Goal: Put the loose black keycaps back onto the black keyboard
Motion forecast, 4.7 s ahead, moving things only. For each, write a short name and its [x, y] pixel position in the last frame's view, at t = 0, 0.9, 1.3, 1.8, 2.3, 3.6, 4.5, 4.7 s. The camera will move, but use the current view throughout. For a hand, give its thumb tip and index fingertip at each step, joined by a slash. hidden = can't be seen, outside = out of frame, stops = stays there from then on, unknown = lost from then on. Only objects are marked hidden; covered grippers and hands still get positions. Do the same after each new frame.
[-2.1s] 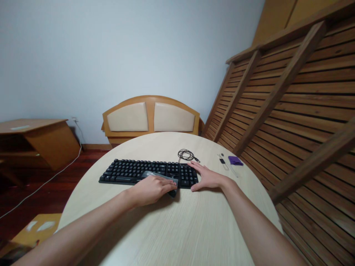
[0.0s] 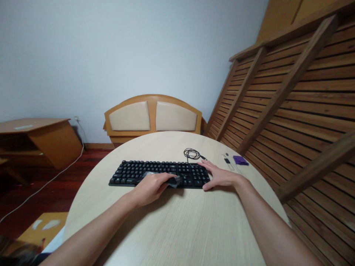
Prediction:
dark gray cleaning cloth: [164, 178] [211, 159] [202, 167] [204, 175] [210, 174] [201, 172] [197, 172] [197, 179]
left hand: [166, 183]/[177, 177] [171, 187]/[167, 165] [173, 190]/[170, 164] stops
right hand: [205, 191]/[196, 163] [207, 161]/[203, 154] [198, 170]/[194, 162] [201, 174]/[199, 165] [206, 172]/[204, 167] [198, 169]/[197, 166] [194, 170]/[193, 165] [197, 179]/[194, 173]

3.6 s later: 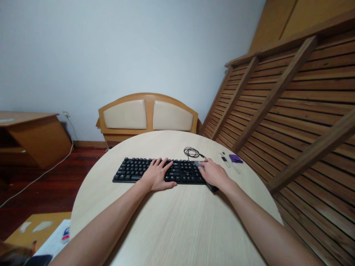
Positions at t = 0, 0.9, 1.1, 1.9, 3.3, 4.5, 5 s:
black keyboard: [164, 171] [164, 172] [164, 171] [177, 171] stops
dark gray cleaning cloth: [202, 169] [198, 169] [198, 175] [203, 166] [198, 165] [185, 163] [185, 175]
left hand: [176, 185]/[173, 162] [176, 185]/[173, 162] [176, 185]/[173, 162] [166, 183]/[163, 161] stops
right hand: [200, 166]/[198, 164] [196, 167]/[194, 163] [199, 175]/[196, 170] [202, 164]/[200, 161] [197, 163]/[195, 160] [183, 162]/[182, 160] [185, 177]/[184, 173]

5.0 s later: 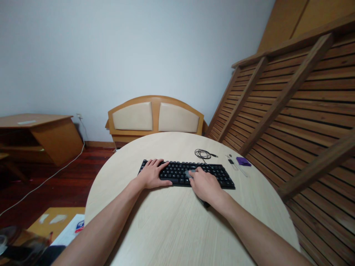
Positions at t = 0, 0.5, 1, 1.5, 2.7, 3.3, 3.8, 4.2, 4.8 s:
dark gray cleaning cloth: [191, 177] [183, 168] [180, 174] [176, 171] [167, 168] [160, 175] [151, 163] [148, 172] [201, 176]
left hand: [172, 185]/[169, 163] [172, 185]/[168, 162] [172, 185]/[168, 162] [172, 186]/[167, 161] [151, 166]/[152, 159] [150, 163]/[152, 162] [148, 161]/[149, 160] [148, 162]/[148, 160] [151, 161]/[152, 158]
right hand: [191, 178]/[189, 175] [183, 167]/[182, 165] [180, 174]/[179, 171] [177, 171]/[176, 168] [167, 164]/[167, 162] [162, 177]/[163, 174] [151, 162]/[153, 160] [149, 173]/[151, 171] [194, 170]/[192, 162]

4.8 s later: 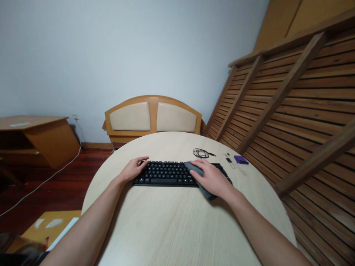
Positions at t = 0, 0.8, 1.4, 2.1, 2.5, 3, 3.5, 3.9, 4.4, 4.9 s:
black keyboard: [180, 174] [182, 174] [181, 173] [172, 195] [166, 198] stops
dark gray cleaning cloth: [198, 176] [247, 170] [257, 176] stops
coiled black keyboard cable: [201, 153] [201, 153] [201, 153] [200, 167] [199, 170] [197, 166] [193, 167] [194, 169] [195, 172] [194, 168]
left hand: [149, 161]/[150, 158] [159, 171]/[159, 161] [158, 172]/[158, 162] [151, 165]/[145, 172] [173, 169]/[165, 170] [196, 169]/[191, 162] [191, 167]/[191, 170] [193, 166]/[192, 172] [192, 163]/[192, 174] [192, 162]/[190, 171]
right hand: [192, 170]/[190, 162] [243, 168]/[245, 164] [223, 160]/[223, 158] [204, 184]/[211, 191] [203, 167]/[205, 164] [201, 161]/[201, 160] [198, 166]/[189, 159] [197, 164]/[190, 157] [194, 167]/[192, 168] [198, 166]/[194, 165]

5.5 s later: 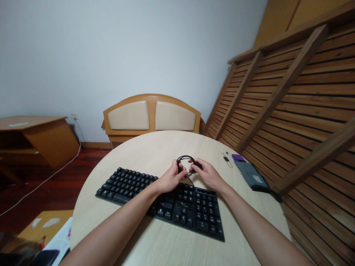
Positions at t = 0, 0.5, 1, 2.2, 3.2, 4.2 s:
coiled black keyboard cable: [186, 165] [188, 169] [192, 171] [189, 170] [187, 169] [191, 166]
left hand: [190, 169]/[183, 169] [187, 163]/[185, 175] [190, 166]/[186, 179] [187, 165]/[186, 174] [183, 163]/[183, 169] [183, 167]/[184, 167]
right hand: [190, 165]/[187, 163] [194, 162]/[189, 158] [197, 159]/[193, 153] [193, 172]/[192, 176] [194, 170]/[190, 163] [198, 168]/[192, 163]

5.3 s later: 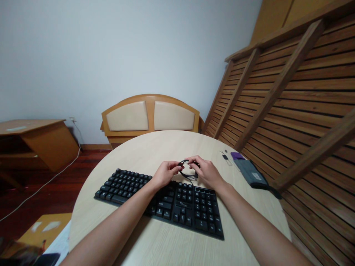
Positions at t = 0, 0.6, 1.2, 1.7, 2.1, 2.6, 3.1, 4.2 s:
right hand: [190, 163]/[188, 163] [188, 162]/[188, 163] [192, 160]/[192, 161] [191, 162]/[187, 162] [187, 176]/[186, 156] [197, 181]/[186, 167] [189, 170]/[188, 177] [196, 171]/[194, 175]

